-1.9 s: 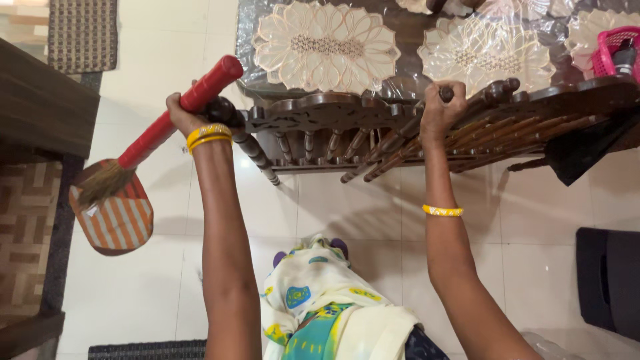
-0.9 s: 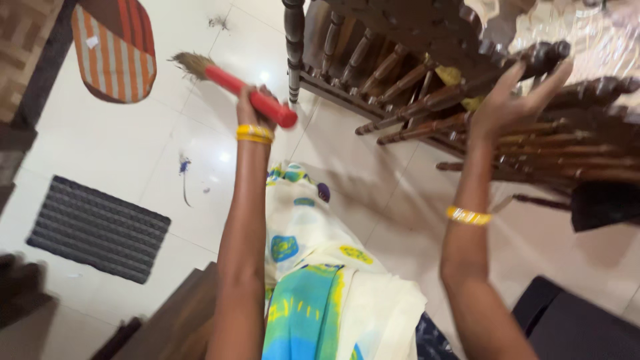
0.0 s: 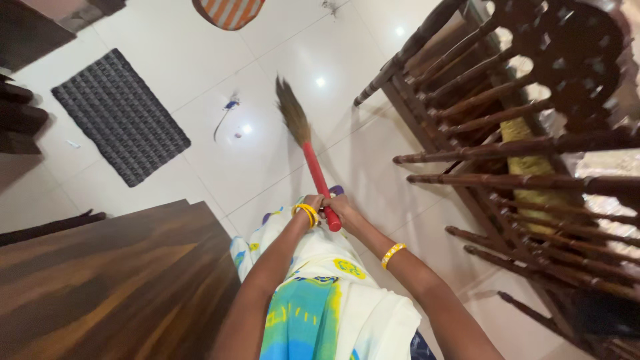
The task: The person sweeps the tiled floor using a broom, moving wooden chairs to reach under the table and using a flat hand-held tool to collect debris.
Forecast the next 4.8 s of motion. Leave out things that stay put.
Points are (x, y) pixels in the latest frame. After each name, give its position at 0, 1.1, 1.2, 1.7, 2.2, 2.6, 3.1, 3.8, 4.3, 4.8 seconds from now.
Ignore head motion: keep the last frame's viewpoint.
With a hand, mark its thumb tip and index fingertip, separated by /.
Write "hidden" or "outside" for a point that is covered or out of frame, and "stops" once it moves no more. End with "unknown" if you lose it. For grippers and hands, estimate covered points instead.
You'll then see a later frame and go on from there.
grass broom with red handle: (308, 153) (305, 172) (304, 172) (331, 177) (288, 191) (294, 214) (253, 252) (292, 253) (293, 212) (308, 181)
left hand: (326, 195)/(326, 202) (304, 222)/(302, 213) (309, 222)/(307, 214) (321, 230)/(317, 221) (304, 245)/(300, 237) (294, 261)/(292, 250) (259, 283)/(257, 275) (286, 259)/(285, 249) (283, 262)/(281, 251) (292, 223)/(288, 214)
right hand: (321, 202)/(321, 204) (315, 227)/(317, 227) (322, 225)/(325, 223) (353, 231)/(356, 231) (316, 233)/(319, 232) (311, 259)/(313, 257) (269, 286)/(272, 286) (311, 284)/(313, 284) (308, 267)/(310, 265) (316, 212)/(320, 210)

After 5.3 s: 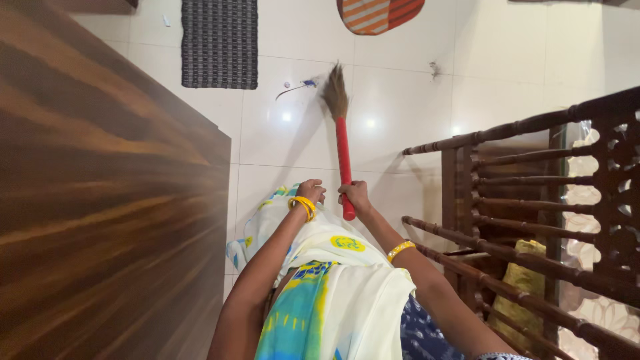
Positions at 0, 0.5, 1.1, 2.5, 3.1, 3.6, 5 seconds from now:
grass broom with red handle: (342, 138) (343, 152) (389, 129) (457, 97) (419, 73) (362, 89) (403, 129)
left hand: (323, 189)/(323, 181) (313, 170)/(312, 162) (326, 170)/(327, 166) (380, 134)/(380, 132) (383, 135)/(382, 132) (373, 134)/(374, 130) (365, 146)/(366, 143)
right hand: (340, 188)/(342, 189) (335, 200)/(337, 202) (352, 175)/(353, 176) (434, 124)/(446, 122) (426, 127)/(425, 126) (397, 153)/(397, 146) (394, 180)/(399, 178)

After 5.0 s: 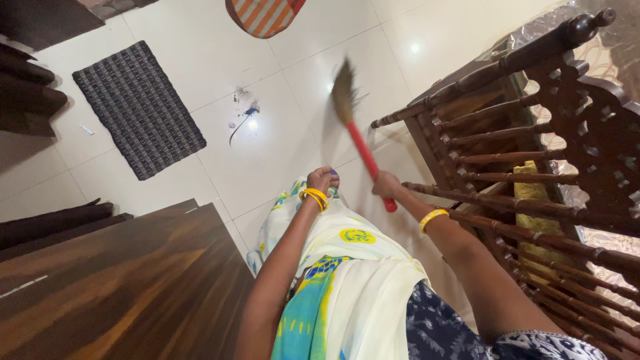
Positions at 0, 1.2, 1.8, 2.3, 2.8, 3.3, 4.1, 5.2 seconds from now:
grass broom with red handle: (357, 137) (344, 137) (353, 99) (405, 79) (384, 28) (362, 35) (420, 40) outside
left hand: (330, 176)/(330, 169) (334, 162)/(332, 155) (313, 144)/(317, 147) (339, 91)/(341, 90) (348, 77)/(349, 75) (334, 63)/(337, 60) (363, 77)/(367, 76) (385, 19)/(382, 21)
right hand: (373, 189)/(377, 184) (343, 191)/(348, 187) (336, 158)/(339, 156) (386, 87)/(394, 92) (374, 74)/(380, 77) (353, 95)/(355, 101) (389, 87)/(390, 89) outside

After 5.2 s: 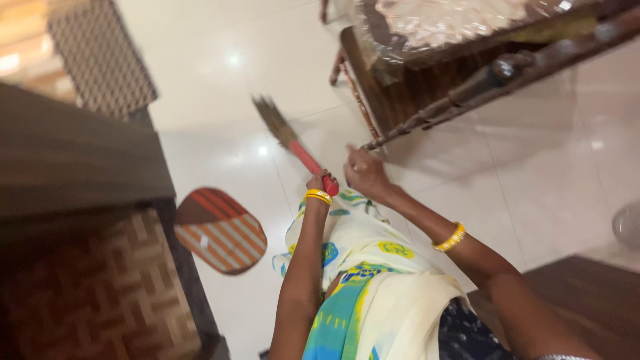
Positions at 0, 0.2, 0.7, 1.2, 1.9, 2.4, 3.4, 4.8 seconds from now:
grass broom with red handle: (295, 147) (300, 144) (319, 142) (338, 163) (337, 182) (336, 170) (287, 158) (300, 146)
carved wooden dining chair: (470, 90) (470, 90) (487, 85) (490, 96) (500, 109) (475, 110) (464, 112) (478, 87)
left hand: (327, 168)/(326, 169) (336, 164)/(334, 165) (361, 181)/(351, 175) (371, 208)/(360, 200) (332, 249)/(326, 231) (319, 225)/(317, 208) (315, 194)/(312, 190) (347, 160)/(348, 164)
right hand: (347, 162)/(347, 150) (450, 110)/(469, 92) (496, 56)/(492, 53) (504, 67)/(506, 76) (512, 101)/(515, 108) (516, 98)/(522, 104) (520, 94)/(525, 98) (354, 145)/(354, 152)

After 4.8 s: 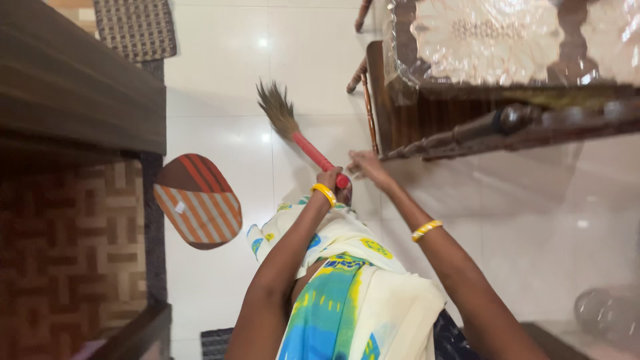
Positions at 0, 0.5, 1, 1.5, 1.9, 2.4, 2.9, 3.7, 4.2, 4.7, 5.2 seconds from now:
grass broom with red handle: (299, 139) (315, 132) (327, 123) (336, 128) (326, 114) (347, 24) (340, 20) (297, 152) (319, 156) (311, 178) (336, 229)
left hand: (340, 166)/(340, 170) (354, 169)/(352, 170) (335, 160)/(336, 159) (322, 173)/(322, 167) (312, 167)/(313, 160) (323, 137)/(324, 134) (327, 127)/(327, 123) (338, 189)/(335, 183) (339, 217)/(335, 209) (367, 215)/(362, 208) (379, 242)/(373, 233)
right hand: (351, 152)/(349, 160) (337, 172)/(340, 173) (370, 167)/(365, 163) (351, 177)/(353, 173) (349, 172)/(350, 168) (347, 95)/(350, 91) (351, 72)/(355, 69) (356, 182)/(351, 173) (379, 193)/(374, 185) (380, 185)/(373, 178) (404, 222)/(395, 217)

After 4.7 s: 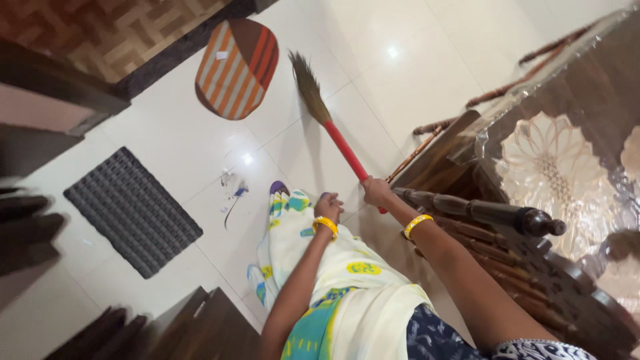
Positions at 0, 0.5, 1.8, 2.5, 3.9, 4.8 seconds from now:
grass broom with red handle: (333, 131) (304, 184) (319, 225) (309, 229) (356, 187) (386, 159)
left hand: (336, 198)/(338, 191) (322, 224)/(325, 214) (324, 270)/(324, 259) (314, 270)/(313, 259) (350, 232)/(351, 222) (335, 188)/(336, 179)
right hand: (368, 192)/(369, 184) (351, 235)/(350, 226) (356, 284)/(358, 278) (344, 284)/(346, 276) (382, 253)/(385, 244) (370, 196)/(375, 194)

